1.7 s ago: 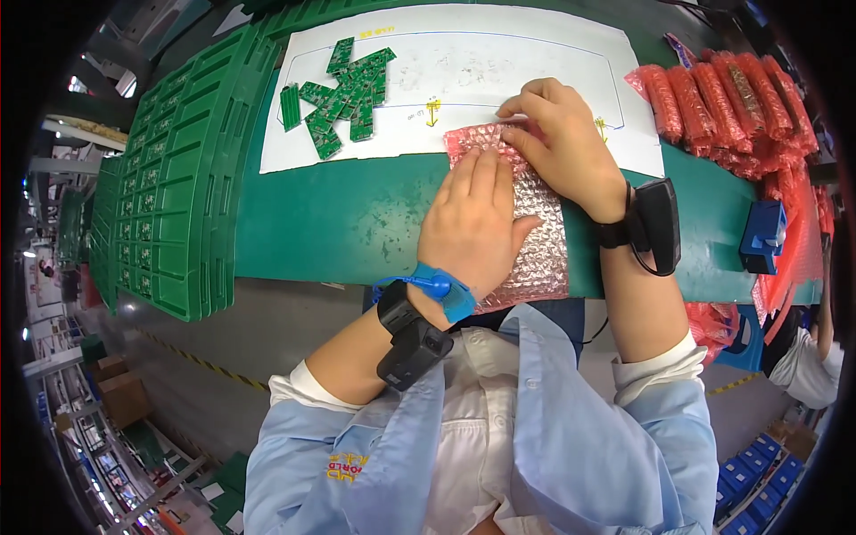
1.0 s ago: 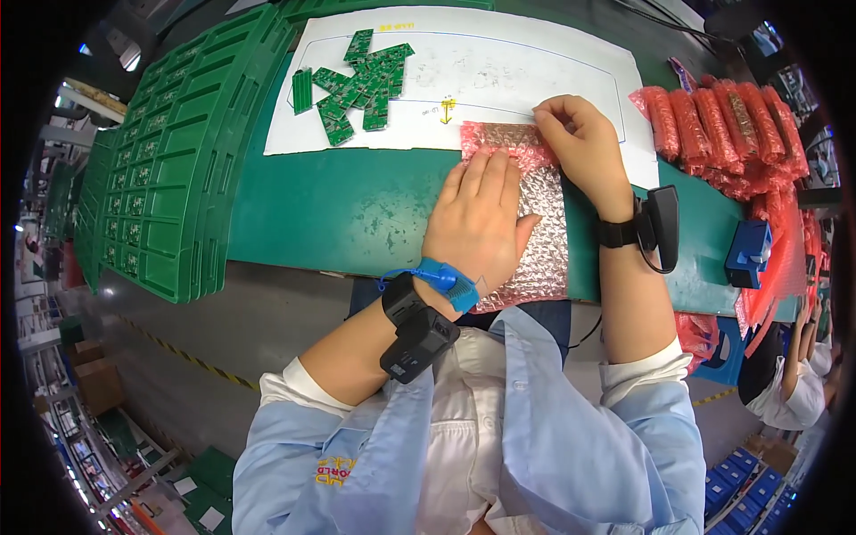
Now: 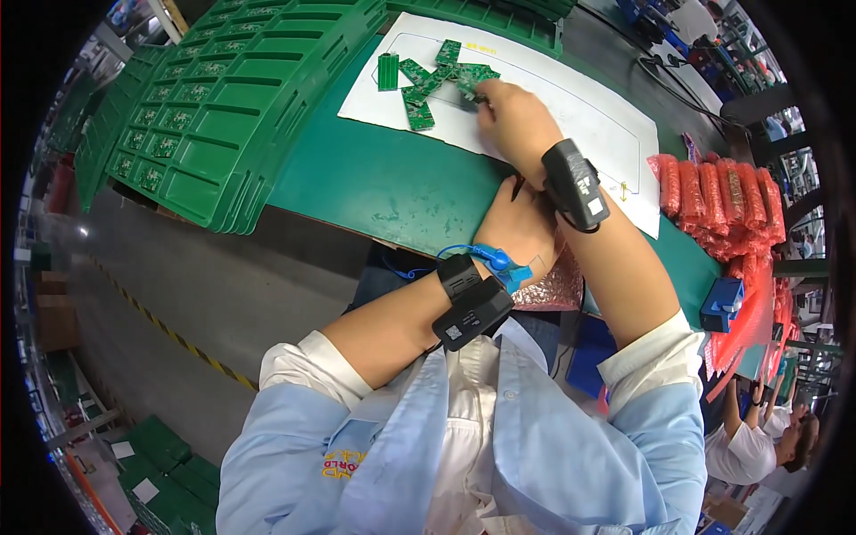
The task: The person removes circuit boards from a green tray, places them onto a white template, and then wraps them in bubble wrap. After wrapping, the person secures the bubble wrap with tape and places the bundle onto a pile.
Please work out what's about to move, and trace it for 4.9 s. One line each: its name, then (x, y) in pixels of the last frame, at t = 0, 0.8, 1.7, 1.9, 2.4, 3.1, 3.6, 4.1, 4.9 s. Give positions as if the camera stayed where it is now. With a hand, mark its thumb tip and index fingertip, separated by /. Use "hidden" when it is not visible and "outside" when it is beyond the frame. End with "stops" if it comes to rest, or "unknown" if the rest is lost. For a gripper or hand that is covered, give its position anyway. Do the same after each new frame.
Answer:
pink bubble wrap sheet: (556, 265) (559, 239) (560, 241) (557, 242) (563, 233) (565, 233) (558, 261) (566, 233) (566, 236)
green circuit board: (477, 98) (558, 161) (551, 165) (552, 170) hidden hidden hidden hidden hidden
green circuit board: (488, 118) (488, 118) (488, 118) (488, 118) (488, 118) (488, 118) (499, 114) (601, 152) (577, 161)
right hand: (483, 107)/(477, 87) (577, 151)/(576, 145) (560, 171)/(552, 155) (563, 176)/(559, 165) (570, 171)/(573, 164) (582, 169)/(569, 156) (485, 121)/(493, 99) (615, 128)/(597, 115) (581, 181)/(579, 154)

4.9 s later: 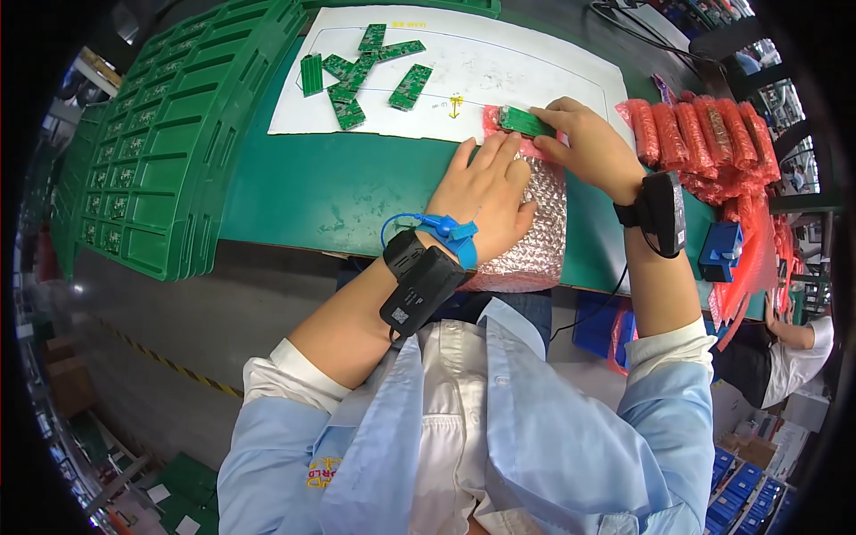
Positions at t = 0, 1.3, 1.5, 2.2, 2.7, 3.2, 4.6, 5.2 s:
green circuit board: (409, 87) (409, 87) (409, 87) (481, 62) (547, 137) (560, 124) (524, 129) (526, 136)
left hand: (528, 203)/(517, 171) (516, 197)/(510, 174) stops
right hand: (542, 142)/(536, 113) (533, 152)/(525, 138) (535, 123)/(523, 108) (484, 74)/(486, 62) (539, 151)/(533, 125) (541, 137)/(542, 115) (534, 146)/(531, 121) (534, 152)/(530, 128)

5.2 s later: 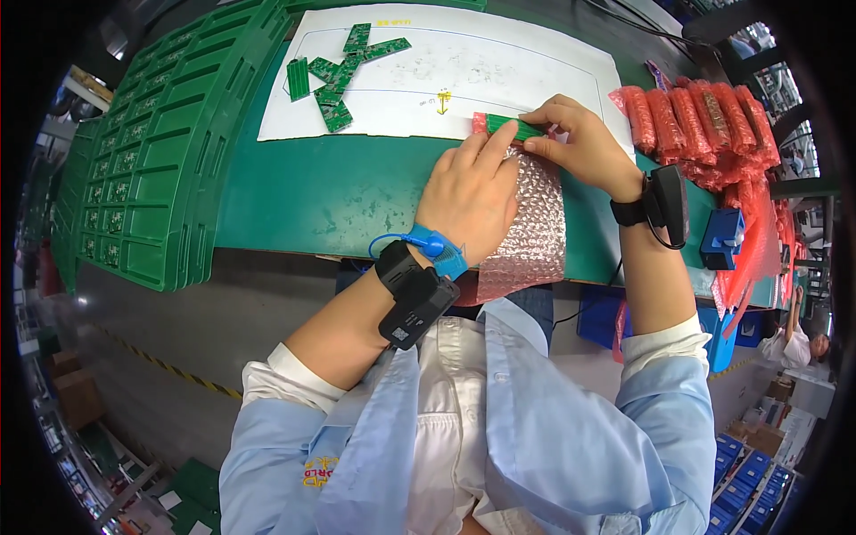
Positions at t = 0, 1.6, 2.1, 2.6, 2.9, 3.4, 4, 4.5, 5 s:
pink bubble wrap sheet: (527, 209) (530, 212) (517, 252) (529, 203) (530, 205) (529, 207) (529, 204) (532, 211) (535, 214)
green circuit board: (333, 110) (333, 110) (335, 117) (521, 120) (523, 118) (520, 125) hidden hidden hidden
right hand: (528, 144)/(523, 120) (463, 82)/(458, 72) (364, 123)/(382, 110) (547, 109)/(541, 107) (541, 114)/(543, 114) (522, 124)/(506, 104) (518, 119)/(520, 104) (540, 142)/(530, 126) (414, 66)/(426, 48)

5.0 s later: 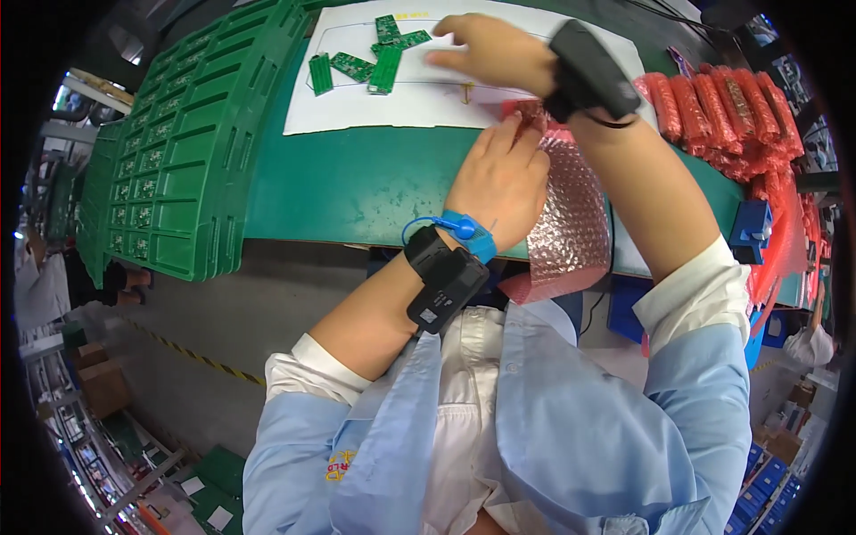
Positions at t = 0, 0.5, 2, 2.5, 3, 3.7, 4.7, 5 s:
green circuit board: (385, 70) (420, 45) (546, 114) (532, 95) (529, 88) (545, 106) (541, 115) (540, 126)
right hand: (434, 58)/(445, 40) (430, 57)/(419, 39) (561, 100)/(546, 73) (555, 112)/(550, 84) (536, 83)/(535, 77) (556, 116)/(550, 89) (553, 117)/(542, 95) (552, 123)/(544, 99)

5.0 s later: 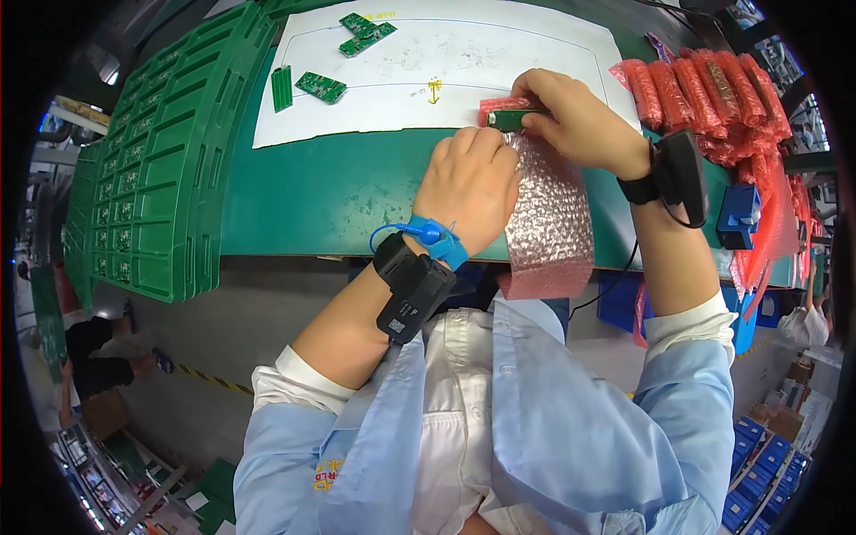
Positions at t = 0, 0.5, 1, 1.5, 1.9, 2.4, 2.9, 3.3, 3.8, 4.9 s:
pink bubble wrap sheet: (546, 198) (552, 203) (554, 207) (541, 233) (556, 199) (556, 206) (555, 211) (542, 211) (557, 213) (560, 207)
green circuit board: (321, 87) (321, 87) (321, 87) (321, 86) (409, 54) (540, 114) (536, 115) (535, 140) hidden hidden
left hand: (510, 178)/(504, 166) (506, 170)/(502, 158) (510, 176)/(511, 164) (512, 186)/(512, 169) (524, 182)/(522, 165) (513, 178)/(515, 163) (514, 177)/(514, 165) (527, 189)/(517, 175) (525, 193)/(518, 172) (534, 182)/(518, 175)
right hand: (528, 117)/(518, 92) (536, 122)/(529, 101) (545, 108)/(531, 93) (332, 89)/(340, 64) (435, 51)/(426, 44) (558, 110)/(548, 99) (556, 109)/(539, 88) (551, 143)/(534, 118) (548, 132)/(550, 111) (558, 144)/(539, 109)

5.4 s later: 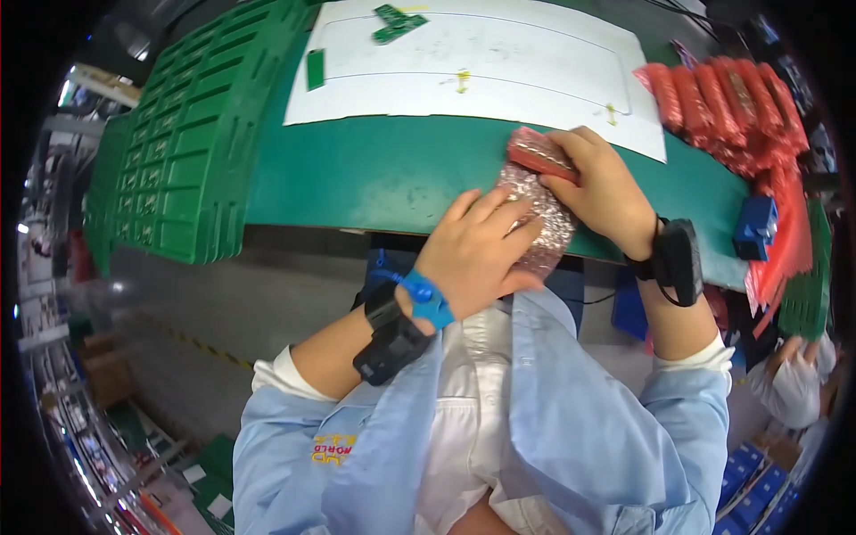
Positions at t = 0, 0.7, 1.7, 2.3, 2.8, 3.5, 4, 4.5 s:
pink bubble wrap sheet: (538, 207) (525, 205) (534, 221) (541, 215) (544, 210) (553, 222) (558, 216) (551, 209)
green circuit board: (392, 16) (392, 16) (392, 16) (392, 16) (392, 16) (389, 15) (566, 162) (548, 154)
left hand: (538, 275)/(542, 233) (523, 256)/(525, 244) (524, 202)/(541, 170) (522, 202)/(548, 178) (526, 199)/(553, 176) (547, 214)/(566, 178) (543, 209)/(560, 178) (533, 207)/(548, 175)
right hand: (557, 181)/(553, 136) (540, 166)/(543, 117) (558, 163)/(554, 150) (598, 164)/(592, 151) (582, 160)/(576, 150) (390, 22)/(411, 7) (588, 158)/(583, 147) (576, 159)/(582, 143)

